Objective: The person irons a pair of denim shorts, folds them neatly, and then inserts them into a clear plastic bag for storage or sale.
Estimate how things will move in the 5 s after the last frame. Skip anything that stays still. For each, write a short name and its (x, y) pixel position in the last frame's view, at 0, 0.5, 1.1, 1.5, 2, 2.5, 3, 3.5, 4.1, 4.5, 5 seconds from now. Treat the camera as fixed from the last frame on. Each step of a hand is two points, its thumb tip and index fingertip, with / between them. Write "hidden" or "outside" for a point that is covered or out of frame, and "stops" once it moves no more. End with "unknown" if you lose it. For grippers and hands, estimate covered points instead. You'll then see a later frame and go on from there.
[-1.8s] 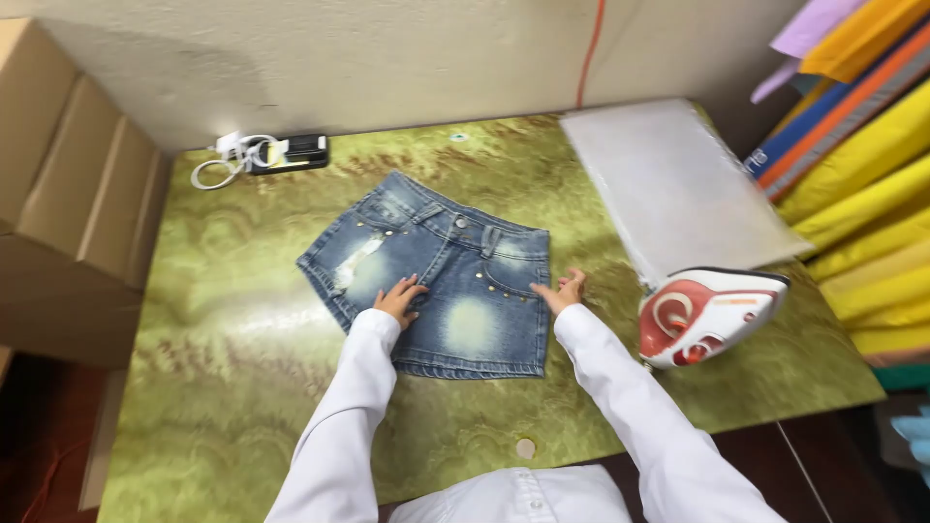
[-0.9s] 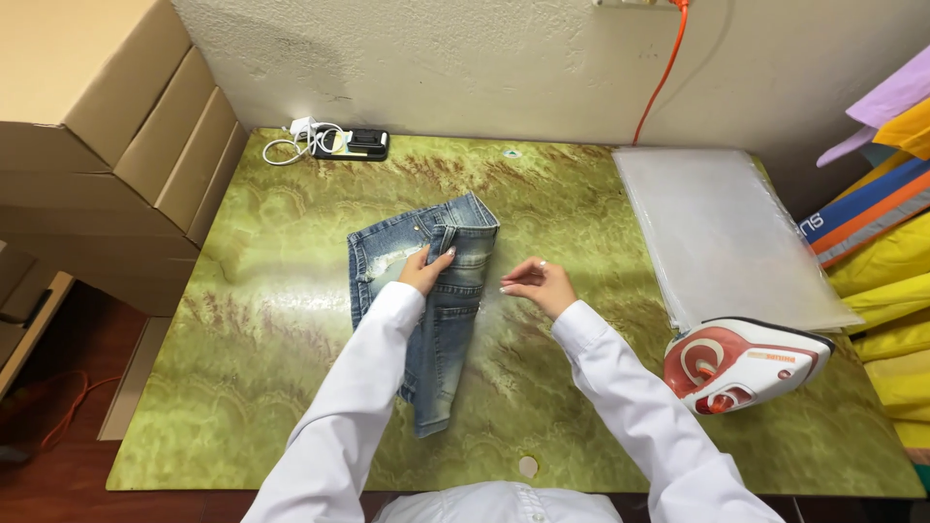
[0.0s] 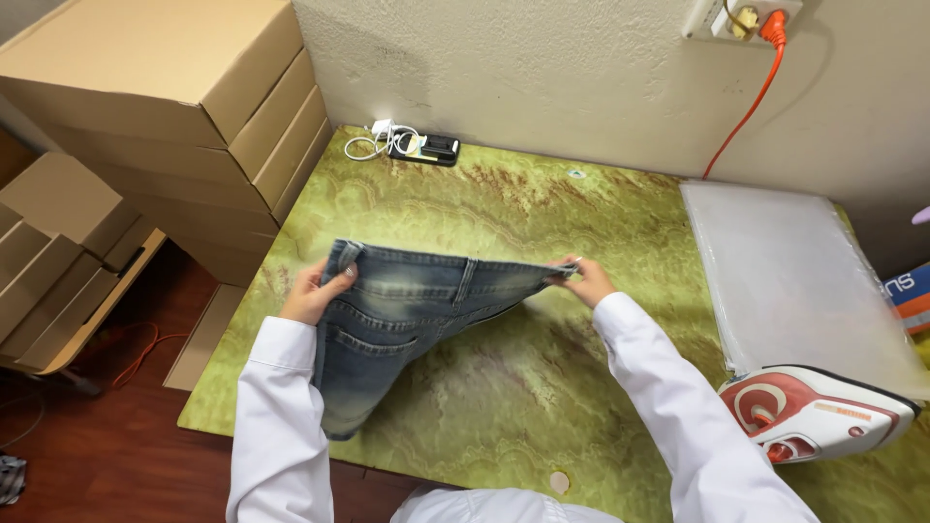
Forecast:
blue denim shorts: (407, 312) (517, 276) (533, 347) (526, 346) (526, 346) (526, 346) (526, 346) (526, 346) (526, 346) (529, 330) (527, 301)
left hand: (357, 270)/(358, 260) (392, 208)/(394, 211) (469, 258)/(466, 247) (494, 310)/(482, 286) (495, 313)/(485, 289) (495, 314)/(485, 289) (495, 313)/(485, 288) (496, 314)/(487, 288) (499, 291)/(494, 269) (494, 316)/(492, 289) (459, 314)/(466, 285)
right hand: (548, 282)/(552, 267) (674, 232)/(680, 233) (656, 294)/(662, 285) (579, 348)/(594, 319) (576, 337)/(594, 317) (545, 336)/(553, 309) (607, 337)/(626, 316) (550, 321)/(561, 292) (593, 312)/(605, 288) (589, 332)/(603, 296) (589, 361)/(589, 330)

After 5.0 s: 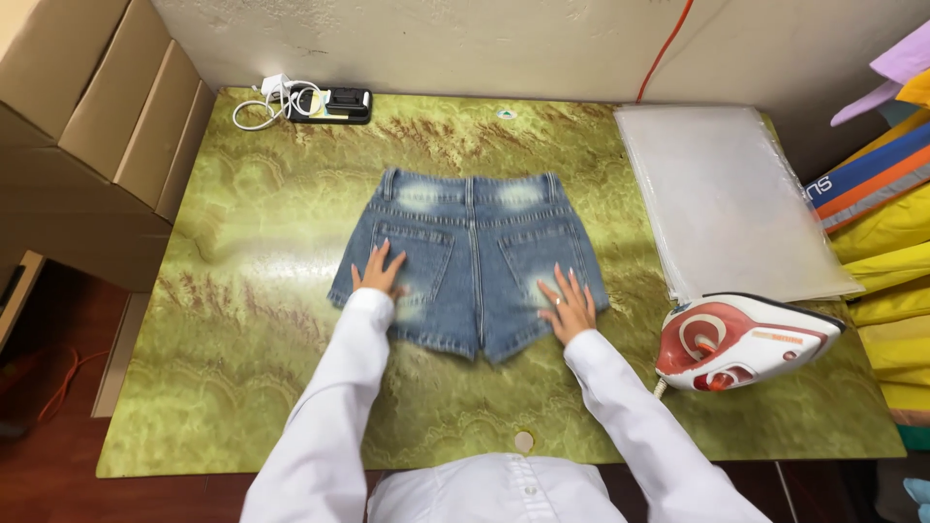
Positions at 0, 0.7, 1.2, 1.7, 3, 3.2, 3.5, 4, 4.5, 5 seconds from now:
blue denim shorts: (472, 261) (471, 245) (471, 244) (470, 242) (471, 249) stops
red and white steam iron: (740, 340) (740, 340) (740, 340) (740, 340) (740, 340) (740, 340) (740, 340) (740, 340) (741, 341) (592, 372)
left hand: (402, 289)/(405, 256) (463, 337)/(465, 308) (468, 327)/(466, 298) (465, 314)/(470, 297) (486, 330)/(476, 327) (494, 334)/(483, 330) (477, 298)/(458, 307) (488, 306)/(467, 301) (480, 313)/(466, 304) (464, 292)/(464, 268)
right hand: (541, 314)/(538, 284) (511, 340)/(490, 310) (506, 332)/(492, 310) (521, 305)/(517, 305) (497, 329)/(507, 325) (498, 332)/(502, 332) (547, 319)/(535, 316) (706, 359)/(751, 365) (692, 352)/(720, 358) (597, 357)/(602, 363)

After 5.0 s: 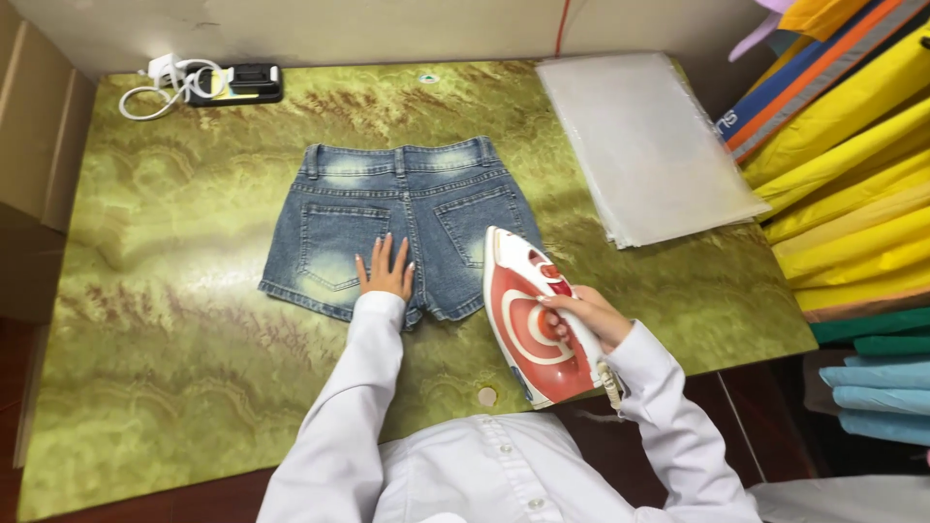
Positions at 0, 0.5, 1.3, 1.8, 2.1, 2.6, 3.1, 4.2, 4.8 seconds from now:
red and white steam iron: (538, 317) (489, 306) (474, 269) (478, 267) (467, 247) (505, 302) (527, 312) (495, 284) (509, 273)
left hand: (410, 266)/(407, 241) (412, 270)/(408, 255) (419, 261)/(414, 239) (419, 262)/(415, 239) (418, 258)/(412, 236) (417, 255)/(412, 233) (419, 254)/(414, 232) (442, 255)/(433, 243) (470, 269)/(454, 244)
right hand: (541, 302)/(547, 308) (467, 282)/(481, 298) (439, 244)/(443, 212) (440, 254)/(440, 218) (428, 237)/(431, 200) (478, 296)/(463, 258) (497, 314)/(481, 278) (475, 251)/(479, 223) (504, 256)/(508, 219)

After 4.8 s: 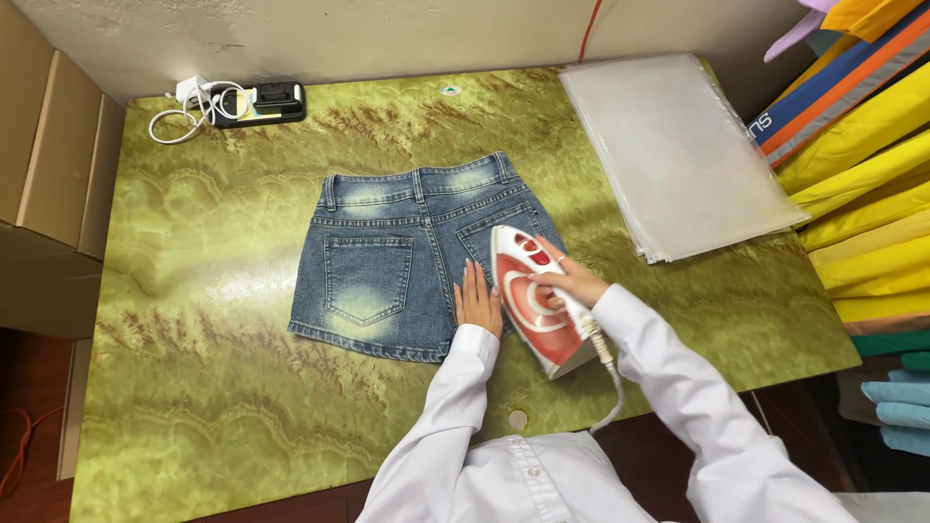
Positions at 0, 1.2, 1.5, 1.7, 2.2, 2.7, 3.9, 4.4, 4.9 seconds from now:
blue denim shorts: (432, 256) (414, 257) (414, 259) (414, 260) (399, 261) (402, 269) stops
red and white steam iron: (538, 298) (565, 307) (589, 320) (590, 321) (568, 328) (564, 302) (563, 309) (516, 240) (525, 267)
left hand: (496, 291)/(479, 265) (465, 295)/(449, 273) (507, 265)/(485, 246) (508, 280)/(498, 253) (499, 290)/(486, 268) (503, 292)/(494, 264) (490, 296)/(489, 279) (473, 276)/(469, 251) (470, 277)/(467, 252)
right hand: (533, 282)/(535, 242) (560, 289)/(570, 249) (574, 301)/(590, 259) (583, 305)/(595, 262) (553, 313)/(561, 270) (553, 289)/(557, 250) (562, 294)/(565, 252) (510, 209)/(530, 183) (519, 242)/(539, 213)

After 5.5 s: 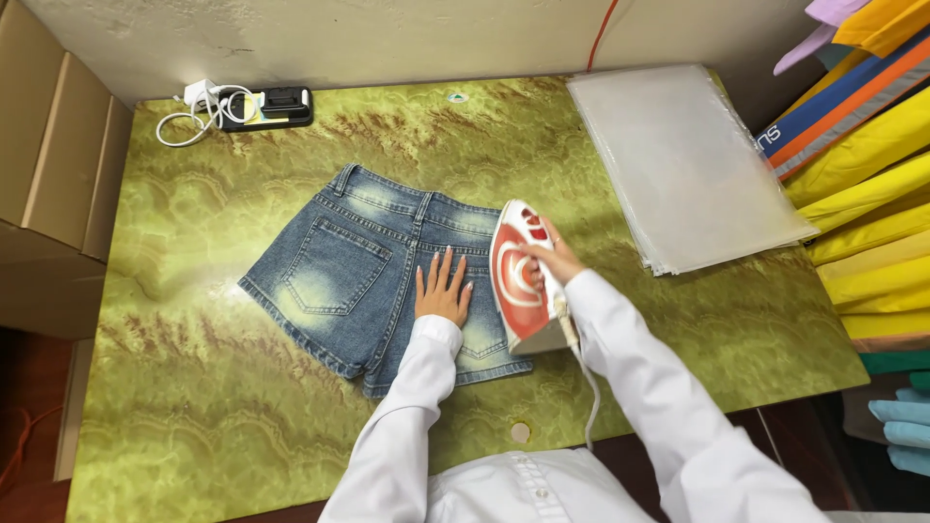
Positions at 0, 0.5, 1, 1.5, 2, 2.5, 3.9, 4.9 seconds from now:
blue denim shorts: (404, 280) (404, 280) (404, 280) (404, 280) (407, 288) (409, 289) (403, 300) (405, 288)
red and white steam iron: (529, 276) (511, 234) (505, 244) (500, 285) (493, 267) (476, 241) (461, 262) (474, 300)
left hand: (471, 286)/(465, 258) (468, 284)/(467, 258) (462, 281)/(453, 256) (464, 284)/(453, 262) (459, 278)/(449, 258) (450, 276)/(443, 258) (415, 256)/(410, 238) (402, 246)/(406, 234)
right hand: (522, 248)/(543, 219) (499, 202)/(524, 179) (491, 212)/(509, 188) (488, 263)/(509, 231) (481, 248)/(491, 212) (464, 214)/(484, 185) (445, 236)/(462, 203) (453, 280)/(457, 242)

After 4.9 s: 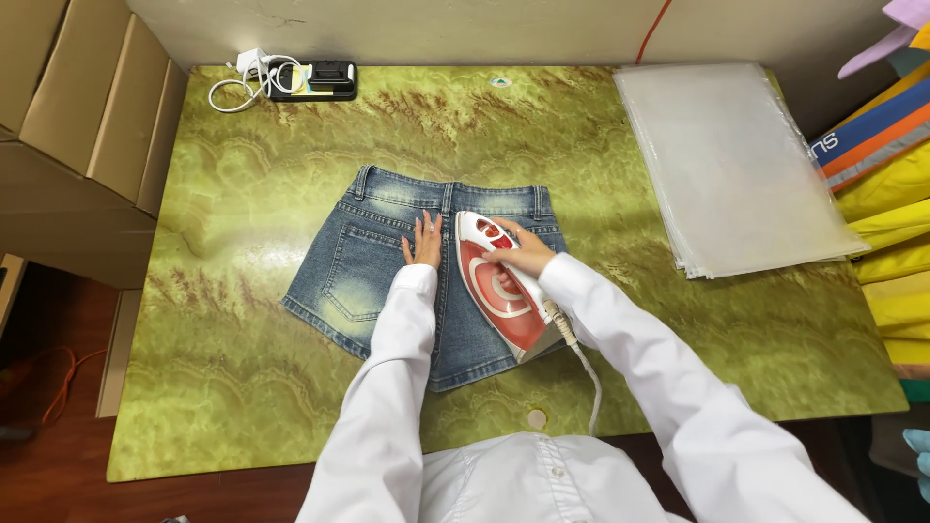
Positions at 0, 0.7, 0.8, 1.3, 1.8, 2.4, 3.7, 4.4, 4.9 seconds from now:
red and white steam iron: (504, 283) (532, 306) (535, 315) (525, 302) (537, 352) (538, 323) (534, 310) (553, 356) (521, 322)
left hand: (434, 225)/(439, 214) (434, 220)/(434, 205) (425, 224)/(436, 221) (424, 249)/(436, 238) (423, 248)/(439, 239) (426, 246)/(439, 237) (434, 246)/(441, 235) (458, 263)/(461, 251) (477, 291)/(468, 268)
right hand: (485, 261)/(491, 224) (514, 300)/(495, 262) (517, 311)/(492, 273) (501, 283)/(490, 246) (517, 351)/(485, 318) (515, 307)/(507, 270) (506, 315)/(494, 264) (523, 336)/(523, 300) (510, 303)/(511, 258)

